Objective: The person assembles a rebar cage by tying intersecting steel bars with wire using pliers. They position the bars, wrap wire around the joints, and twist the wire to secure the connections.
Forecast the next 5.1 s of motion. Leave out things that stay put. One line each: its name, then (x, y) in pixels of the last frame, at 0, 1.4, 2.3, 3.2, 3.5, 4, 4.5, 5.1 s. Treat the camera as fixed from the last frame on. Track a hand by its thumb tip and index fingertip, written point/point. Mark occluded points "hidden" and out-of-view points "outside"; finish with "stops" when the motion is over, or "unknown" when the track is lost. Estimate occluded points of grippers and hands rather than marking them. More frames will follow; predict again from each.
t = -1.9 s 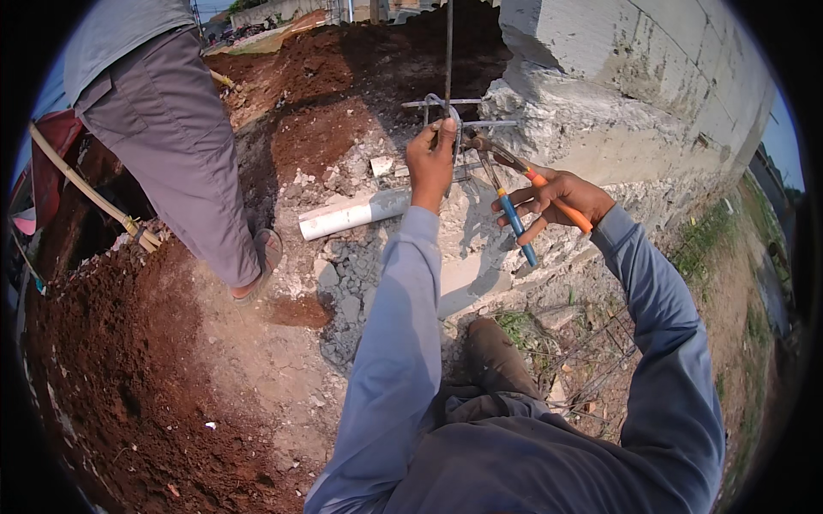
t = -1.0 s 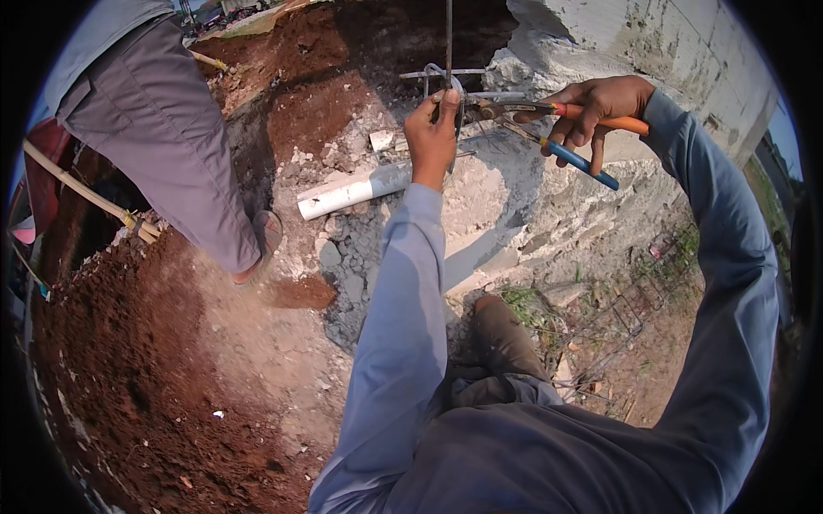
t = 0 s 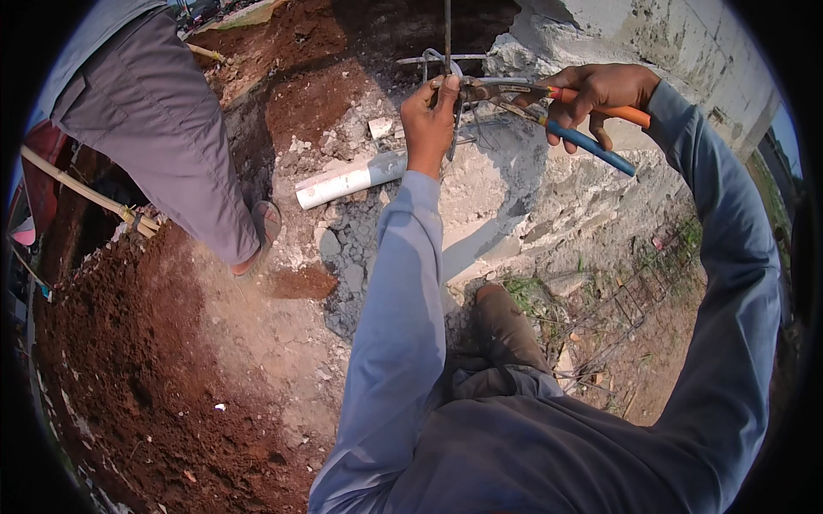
pliers with orange and blue handles: (550, 109) (531, 144) (539, 107) (538, 130) (538, 131) (551, 113) (538, 130) (543, 126)
right hand: (571, 123)/(537, 111) (507, 158)/(526, 175) (551, 124)/(564, 112) (542, 140)/(560, 153) (539, 139)/(551, 150) (544, 102)/(566, 137) (535, 156)/(555, 168) (553, 155)/(559, 119)

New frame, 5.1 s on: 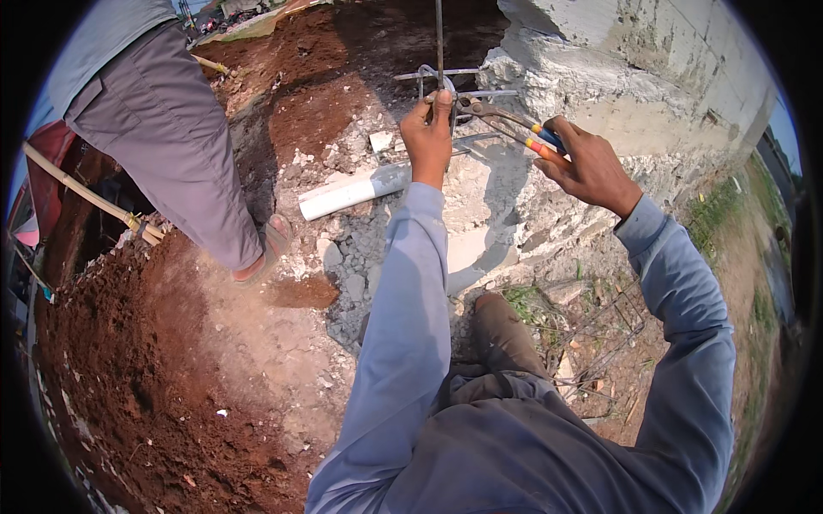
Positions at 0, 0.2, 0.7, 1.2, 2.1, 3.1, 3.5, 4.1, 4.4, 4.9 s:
pliers with orange and blue handles: (532, 135) (538, 105) (530, 144) (530, 134) (520, 122) (537, 108) (534, 111) (537, 103) (535, 127) (523, 151)
left hand: (446, 93)/(446, 101) (446, 92)/(447, 105) (448, 92)/(451, 111) (440, 92)/(446, 106) (427, 93)/(436, 111) (439, 91)/(448, 109) (441, 92)/(448, 111) (441, 91)/(451, 109) (440, 92)/(450, 112) (424, 103)/(426, 108)
right hand: (543, 163)/(548, 128) (558, 120)/(566, 95) (538, 152)/(555, 167) (540, 124)/(557, 159) (536, 140)/(553, 135) (565, 136)/(569, 100) (557, 133)/(571, 117) (563, 119)/(562, 95) (546, 154)/(556, 141) (529, 170)/(540, 193)

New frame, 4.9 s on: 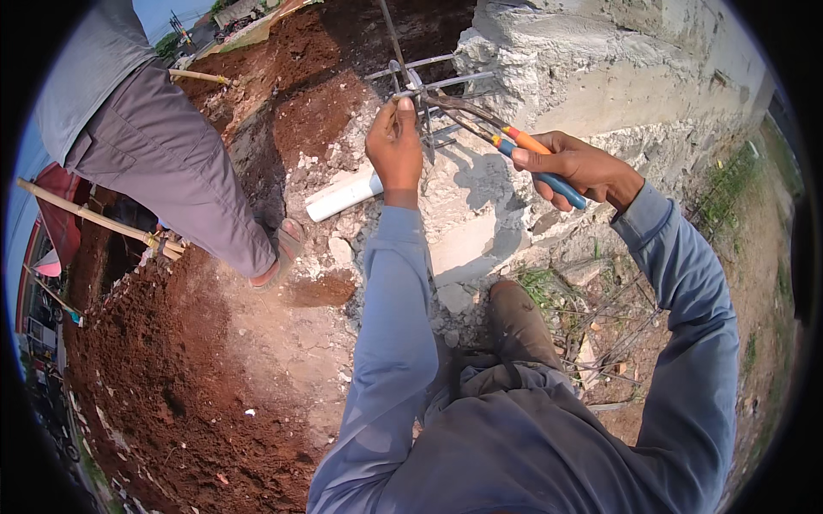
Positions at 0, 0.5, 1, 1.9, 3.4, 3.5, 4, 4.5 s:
pliers with orange and blue handles: (505, 137) (474, 260) (464, 314) (463, 295) (452, 296) stops
thin tie wire: hidden (432, 248) (436, 295) (439, 285) (427, 147) stops
left hand: (399, 100)/(406, 103) (441, 236)/(439, 236) (424, 282)/(429, 282) (438, 291)/(434, 302) (414, 154)/(414, 151) (419, 153)/(422, 153) (419, 147)/(427, 149) (417, 157)/(423, 153)
right hand: (514, 157)/(531, 179) (484, 283)/(484, 256) (475, 328)/(468, 311) (457, 283)/(450, 281) (434, 116)/(433, 116) (433, 117)/(434, 116) (442, 137)/(442, 139) (449, 127)/(448, 130)

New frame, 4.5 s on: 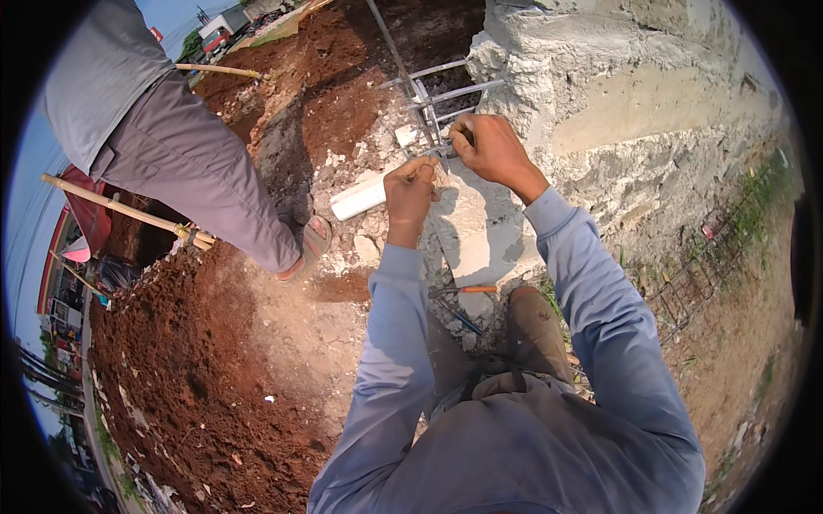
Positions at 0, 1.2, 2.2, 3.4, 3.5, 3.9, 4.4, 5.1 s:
pliers with orange and blue handles: (462, 302) (462, 302) (461, 311) (542, 247) (533, 235) (509, 227) (514, 205) (515, 194)
left hand: (429, 166)/(437, 161) (432, 150)/(432, 136) (436, 162)/(431, 157) (443, 150)/(443, 142) stops
right hand: (459, 137)/(460, 139) (443, 153)/(442, 161) (476, 322)/(475, 299) (549, 294)/(530, 278) (545, 278)/(524, 263) (526, 251)/(492, 229) (519, 224)/(494, 188) (515, 212)/(505, 183)

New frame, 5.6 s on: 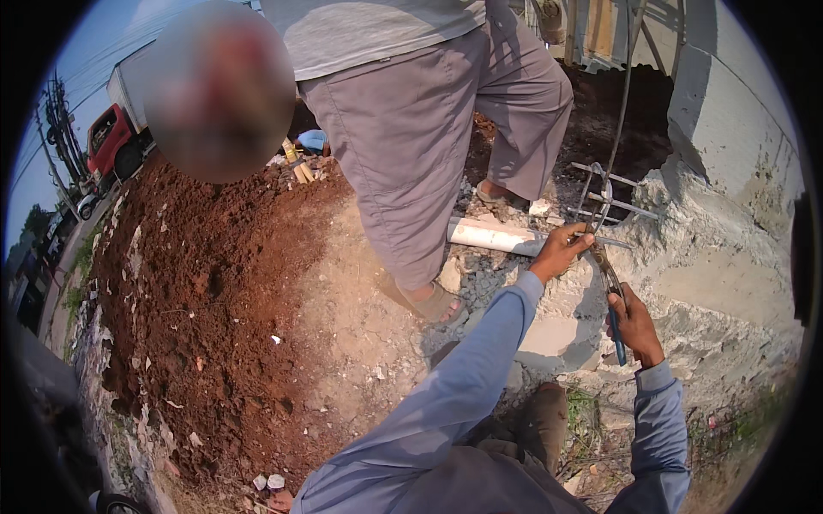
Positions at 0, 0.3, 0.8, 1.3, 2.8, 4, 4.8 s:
pliers with orange and blue handles: (612, 288) (609, 301) (616, 298) (590, 299) (644, 253) (634, 274) (616, 301)
left hand: (590, 236)/(587, 231) (593, 233)/(591, 227) (586, 232)/(587, 229) (589, 231)/(593, 229) (577, 230)/(581, 225) (581, 230)/(584, 225) (615, 253)/(618, 279)
right hand: (609, 291)/(607, 295) (607, 295)/(608, 303) (617, 310)/(620, 304) (602, 306)/(590, 317) (652, 281)/(667, 279) (649, 282)/(651, 302) (616, 336)/(632, 322)

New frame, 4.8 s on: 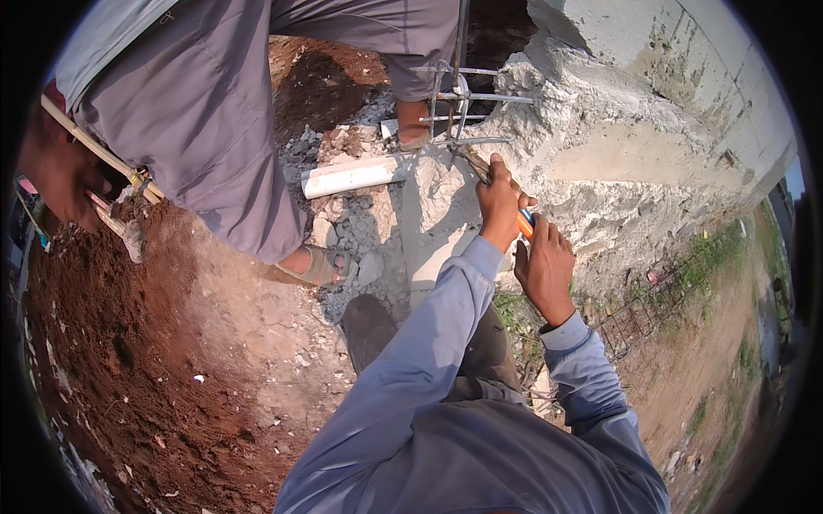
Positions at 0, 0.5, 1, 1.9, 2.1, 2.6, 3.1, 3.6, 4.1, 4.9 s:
pliers with orange and blue handles: (512, 203) (512, 214) (502, 221) (436, 325) (428, 335) (453, 341) stops
thin tie wire: hidden hidden hidden hidden hidden (543, 326) (562, 321) (525, 371) (506, 335) (524, 226)
left hand: (494, 152)/(505, 179) (496, 156)/(504, 185) (489, 163)/(498, 194) (435, 313)/(421, 317) (423, 317)/(411, 319) (421, 323)/(417, 309) (483, 325)/(479, 319) (418, 258)/(428, 266) (518, 295)/(521, 309) (516, 234)/(526, 231)
right hand: (524, 239)/(538, 219) (519, 255)/(530, 235) (498, 270)/(517, 266) (424, 335)/(414, 339) (423, 335)/(416, 341) (533, 335)/(542, 333) (562, 327)/(560, 324) (519, 376)/(520, 380) (469, 395)/(478, 388) (526, 306)/(521, 299)

